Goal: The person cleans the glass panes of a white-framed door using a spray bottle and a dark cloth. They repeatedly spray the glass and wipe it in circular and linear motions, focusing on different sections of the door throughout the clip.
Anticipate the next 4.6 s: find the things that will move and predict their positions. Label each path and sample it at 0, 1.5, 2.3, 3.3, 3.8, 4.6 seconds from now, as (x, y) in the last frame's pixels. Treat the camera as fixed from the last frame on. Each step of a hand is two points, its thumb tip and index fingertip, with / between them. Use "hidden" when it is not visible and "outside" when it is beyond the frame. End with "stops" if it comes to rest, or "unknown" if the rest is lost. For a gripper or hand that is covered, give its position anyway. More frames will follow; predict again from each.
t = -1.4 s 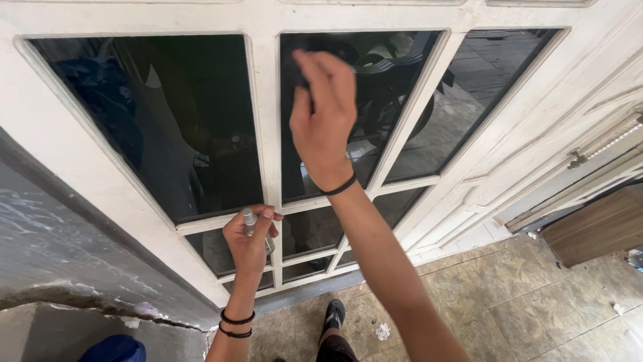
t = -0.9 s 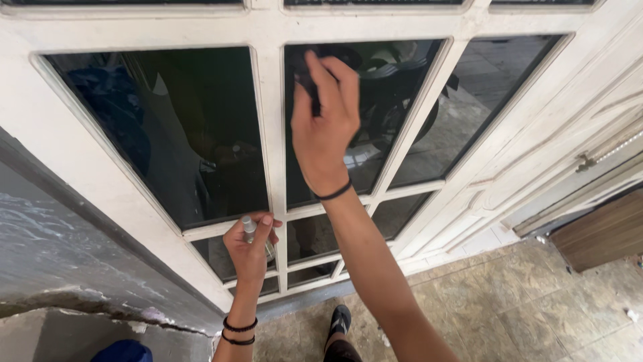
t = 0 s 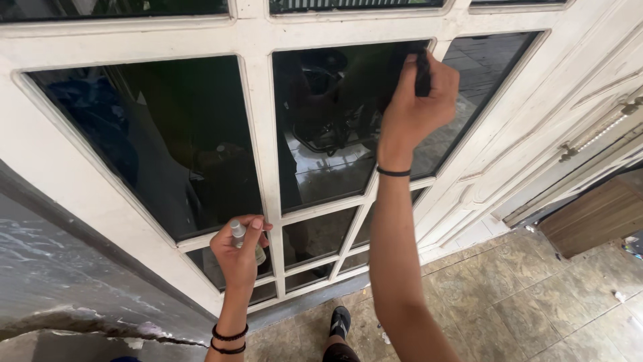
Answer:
small clear spray bottle: (247, 242) (246, 247) (244, 252) (252, 257) (254, 258) (263, 253)
dark cloth: (420, 72) (298, 91) (288, 165) (308, 90) (303, 167) (329, 125)
left hand: (259, 220)/(262, 221) (257, 228)/(261, 228) (255, 232)/(259, 232) (265, 239)/(269, 239) (268, 238)/(272, 238) (279, 235)/(281, 235)
right hand: (413, 56)/(420, 51) (303, 106)/(286, 91) (291, 183)/(273, 171) (309, 97)/(300, 88) (309, 183)/(289, 173) (328, 148)/(315, 134)

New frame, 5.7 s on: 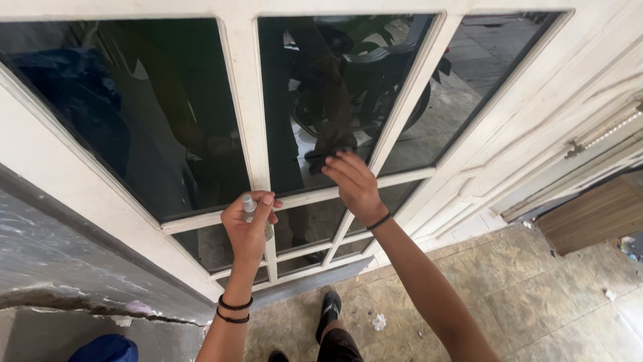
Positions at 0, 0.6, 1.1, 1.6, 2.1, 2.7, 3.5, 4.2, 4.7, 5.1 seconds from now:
small clear spray bottle: (257, 215) (260, 217) (266, 220) (244, 227) (239, 227) (254, 228) (268, 234) (244, 244) (278, 262) (283, 282)
dark cloth: (327, 159) (358, 134) (358, 121) (338, 151) (293, 174) (296, 190) (303, 189) (277, 199) (295, 267) (294, 267)
left hand: (270, 196)/(273, 197) (273, 198)/(276, 199) (280, 201)/(283, 202) (257, 207)/(259, 208) (253, 208)/(256, 210) (268, 210)/(272, 211) (281, 217)/(284, 217) (255, 226)/(259, 227) (281, 251)/(289, 249) (296, 264)/(293, 263)
right hand: (335, 166)/(324, 162) (354, 147)/(346, 144) (367, 139)/(364, 130) (337, 158)/(338, 146) (286, 193)/(280, 183) (306, 205)/(296, 199) (314, 200)/(313, 190) (272, 204)/(275, 196) (297, 256)/(293, 252) (307, 267)/(291, 261)

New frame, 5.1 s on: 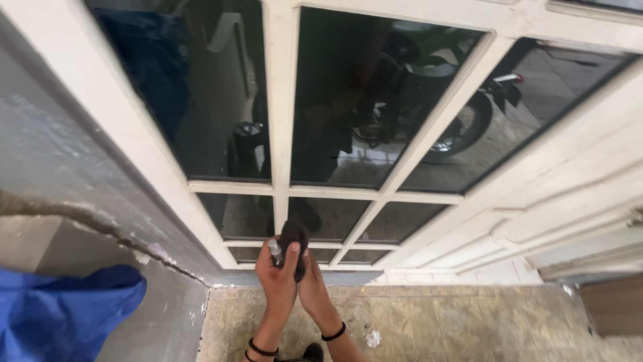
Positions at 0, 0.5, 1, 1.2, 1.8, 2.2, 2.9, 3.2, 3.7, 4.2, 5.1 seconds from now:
small clear spray bottle: (278, 256) (309, 291) (308, 265) (304, 234) (243, 175) (230, 168) (228, 140) (228, 146) (201, 158) (194, 146) (240, 168)
dark cloth: (294, 247) (307, 269) (257, 225) (219, 203) (163, 182) (159, 174) (155, 175) (163, 183) (163, 193) stops
left hand: (294, 245)/(293, 243) (285, 274)/(303, 262) (237, 227)/(250, 223) (191, 198)/(209, 190) (154, 176)/(154, 167) (152, 173)/(152, 163) (156, 176)/(151, 167) (165, 185)/(161, 176) (165, 192)/(159, 185) stops
right hand: (306, 252)/(295, 243) (319, 260)/(305, 284) (319, 253)/(292, 257) (320, 208)/(288, 234) (263, 142)/(235, 155) (253, 135)/(227, 147) (234, 106)/(225, 139) (227, 119)/(224, 146) (174, 142)/(191, 164) (162, 130)/(183, 152) (226, 157)/(230, 173)

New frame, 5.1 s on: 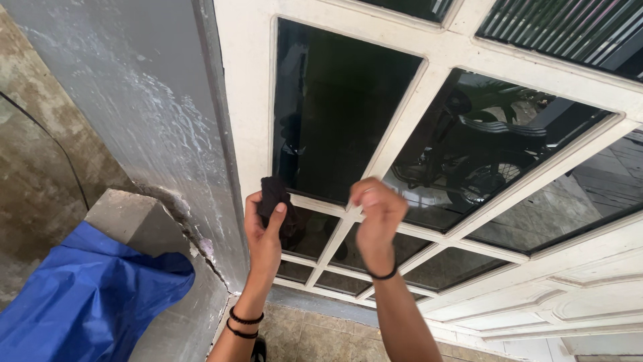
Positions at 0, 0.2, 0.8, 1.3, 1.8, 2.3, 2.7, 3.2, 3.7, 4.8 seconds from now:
small clear spray bottle: (372, 201) (345, 217) (337, 253) (357, 261) (345, 262) (314, 257) (349, 262) (366, 274) (373, 271) (397, 222)
dark cloth: (276, 203) (268, 209) (266, 226) (277, 233) (275, 235) (264, 238) (279, 200) (311, 192) (284, 173) (302, 169)
left hand: (281, 205)/(273, 195) (274, 208)/(266, 200) (270, 226)/(263, 219) (280, 232)/(272, 225) (276, 233)/(271, 227) (265, 235)/(260, 230) (284, 203)/(277, 192) (313, 201)/(323, 187) (290, 189)/(298, 174) (305, 188)/(308, 173)
right hand: (369, 191)/(354, 202) (337, 206)/(328, 218) (324, 241)/(323, 253) (352, 249)/(346, 263) (340, 247)/(335, 262) (298, 248)/(302, 257) (355, 252)/(343, 261) (373, 259)/(359, 268) (382, 256)/(365, 266) (382, 206)/(386, 206)

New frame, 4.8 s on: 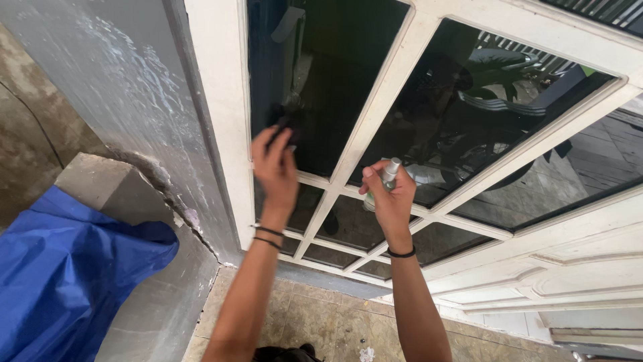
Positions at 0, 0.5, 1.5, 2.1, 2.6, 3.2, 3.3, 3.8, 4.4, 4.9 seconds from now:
small clear spray bottle: (381, 187) (392, 194) (392, 194) (384, 196) (380, 196) (380, 198) (380, 199) (383, 201) (387, 204) (379, 204)
dark cloth: (283, 131) (270, 117) (290, 100) (314, 94) (314, 75) (357, 101) (338, 111) (348, 75) (335, 21) (281, 102)
left hand: (287, 151)/(289, 134) (277, 132)/(273, 117) (296, 121)/(299, 104) (316, 119)/(324, 101) (315, 97)/(322, 80) (347, 115)/(364, 97) (335, 119)/(351, 104) (342, 86)/(359, 66) (337, 47)/(352, 13) (285, 111)/(292, 95)
right hand: (366, 171)/(370, 171) (380, 177)/(383, 176) (381, 177)/(384, 177) (374, 179)/(376, 180) (370, 180)/(374, 181) (369, 182)/(372, 184) (369, 183)/(372, 185) (372, 185)/(374, 187) (377, 188)/(380, 189) (369, 188)/(371, 189)

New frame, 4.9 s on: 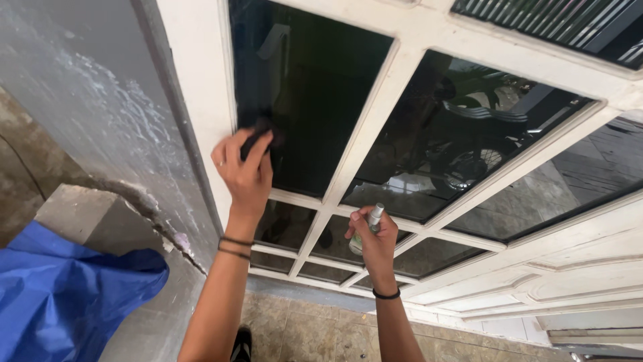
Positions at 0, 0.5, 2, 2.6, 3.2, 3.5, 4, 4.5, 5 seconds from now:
small clear spray bottle: (366, 230) (352, 231) (352, 226) (408, 188) (406, 202) (400, 202) (393, 206) (382, 205) (379, 211)
dark cloth: (258, 139) (248, 123) (265, 44) (322, 54) (351, 73) (271, 62) (252, 54) (254, 65) (258, 98)
left hand: (263, 147)/(269, 132) (253, 136)/(254, 119) (264, 73)/(271, 44) (327, 73)/(339, 50) (348, 97)/(360, 74) (278, 82)/(283, 61) (260, 76)/(264, 55) (256, 80)/(261, 63) (264, 116)/(270, 100)
right hand: (354, 215)/(356, 215) (337, 218)/(340, 219) (340, 211)/(343, 211) (394, 167)/(398, 167) (392, 184)/(397, 182) (387, 185)/(390, 185) (379, 190)/(382, 189) (368, 189)/(371, 190) (367, 196)/(370, 197)

